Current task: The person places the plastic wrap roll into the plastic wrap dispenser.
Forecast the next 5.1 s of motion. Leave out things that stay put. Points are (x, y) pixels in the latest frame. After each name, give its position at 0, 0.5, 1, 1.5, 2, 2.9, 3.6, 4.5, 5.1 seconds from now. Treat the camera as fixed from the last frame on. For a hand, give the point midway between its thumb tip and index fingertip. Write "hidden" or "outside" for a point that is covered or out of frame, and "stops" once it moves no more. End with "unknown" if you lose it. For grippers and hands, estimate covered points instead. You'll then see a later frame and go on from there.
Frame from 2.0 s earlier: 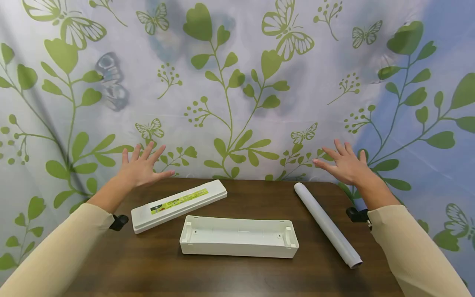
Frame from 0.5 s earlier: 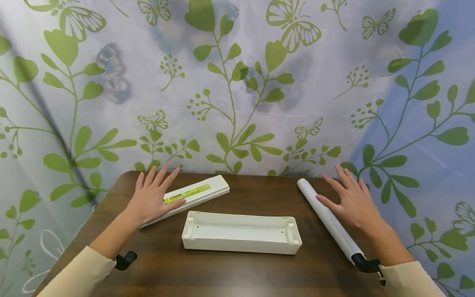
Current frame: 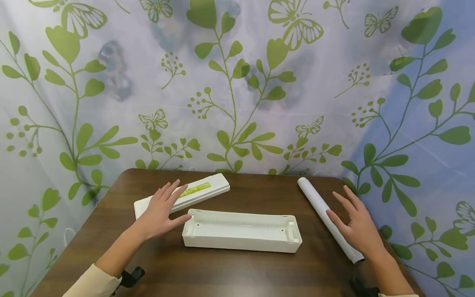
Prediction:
left hand: (191, 201) (192, 204) (196, 216) (197, 219) (195, 222) stops
right hand: (335, 203) (339, 218) (353, 228) (357, 234) (354, 242) (354, 246) (356, 245) (363, 237) (360, 232)

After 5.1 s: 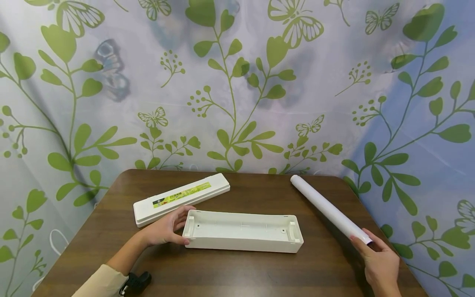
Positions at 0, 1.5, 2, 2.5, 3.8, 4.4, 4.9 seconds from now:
white plastic wrap roll: (330, 210) (316, 198) (305, 195) (295, 194) (272, 198) (260, 206) (255, 212)
right hand: (361, 233) (353, 220) (343, 215) (335, 212) (314, 212) (306, 215) (302, 217)

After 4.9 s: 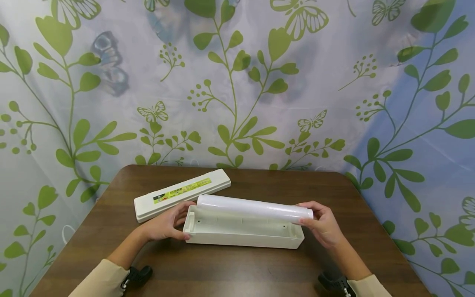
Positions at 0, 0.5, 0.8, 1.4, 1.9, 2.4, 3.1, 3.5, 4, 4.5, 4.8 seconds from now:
white plastic wrap roll: (255, 209) (252, 212) (250, 213) (246, 216) (245, 218) (244, 219) (244, 222) stops
right hand: (303, 214) (301, 216) (299, 217) (294, 215) (292, 218) (292, 218) (291, 222) (290, 224) (289, 225) stops

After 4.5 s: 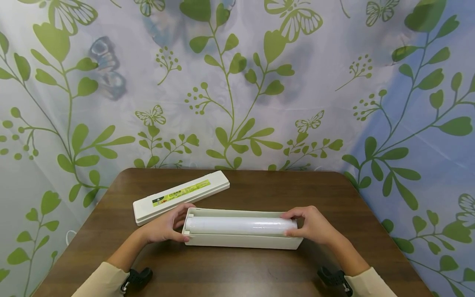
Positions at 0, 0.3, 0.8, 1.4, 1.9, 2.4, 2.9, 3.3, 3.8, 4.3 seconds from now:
left hand: (195, 224) (195, 224) (195, 224) (195, 224) (195, 224) (193, 222) (179, 213) (162, 201) (143, 197) (140, 200)
right hand: (287, 227) (285, 228) (285, 228) (287, 225) (294, 218) (297, 218) (298, 219) (299, 220) (299, 223) (298, 226)

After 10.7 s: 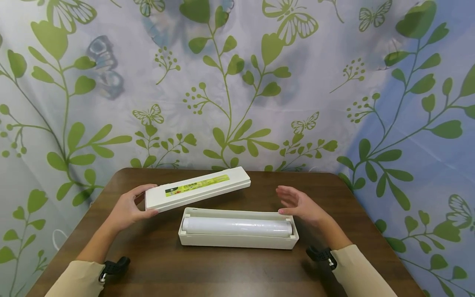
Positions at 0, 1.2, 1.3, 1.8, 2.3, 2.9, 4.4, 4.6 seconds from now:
white dispenser lid with green label: (198, 189) (215, 193) (216, 194) (219, 197) (221, 198) (226, 198) (235, 209) (235, 211)
left hand: (160, 200) (173, 202) (174, 203) (177, 205) (179, 204) (181, 201) (191, 208) (191, 209)
right hand: (282, 200) (271, 187) (270, 188) (270, 192) (272, 194) (277, 195) (288, 212) (288, 213)

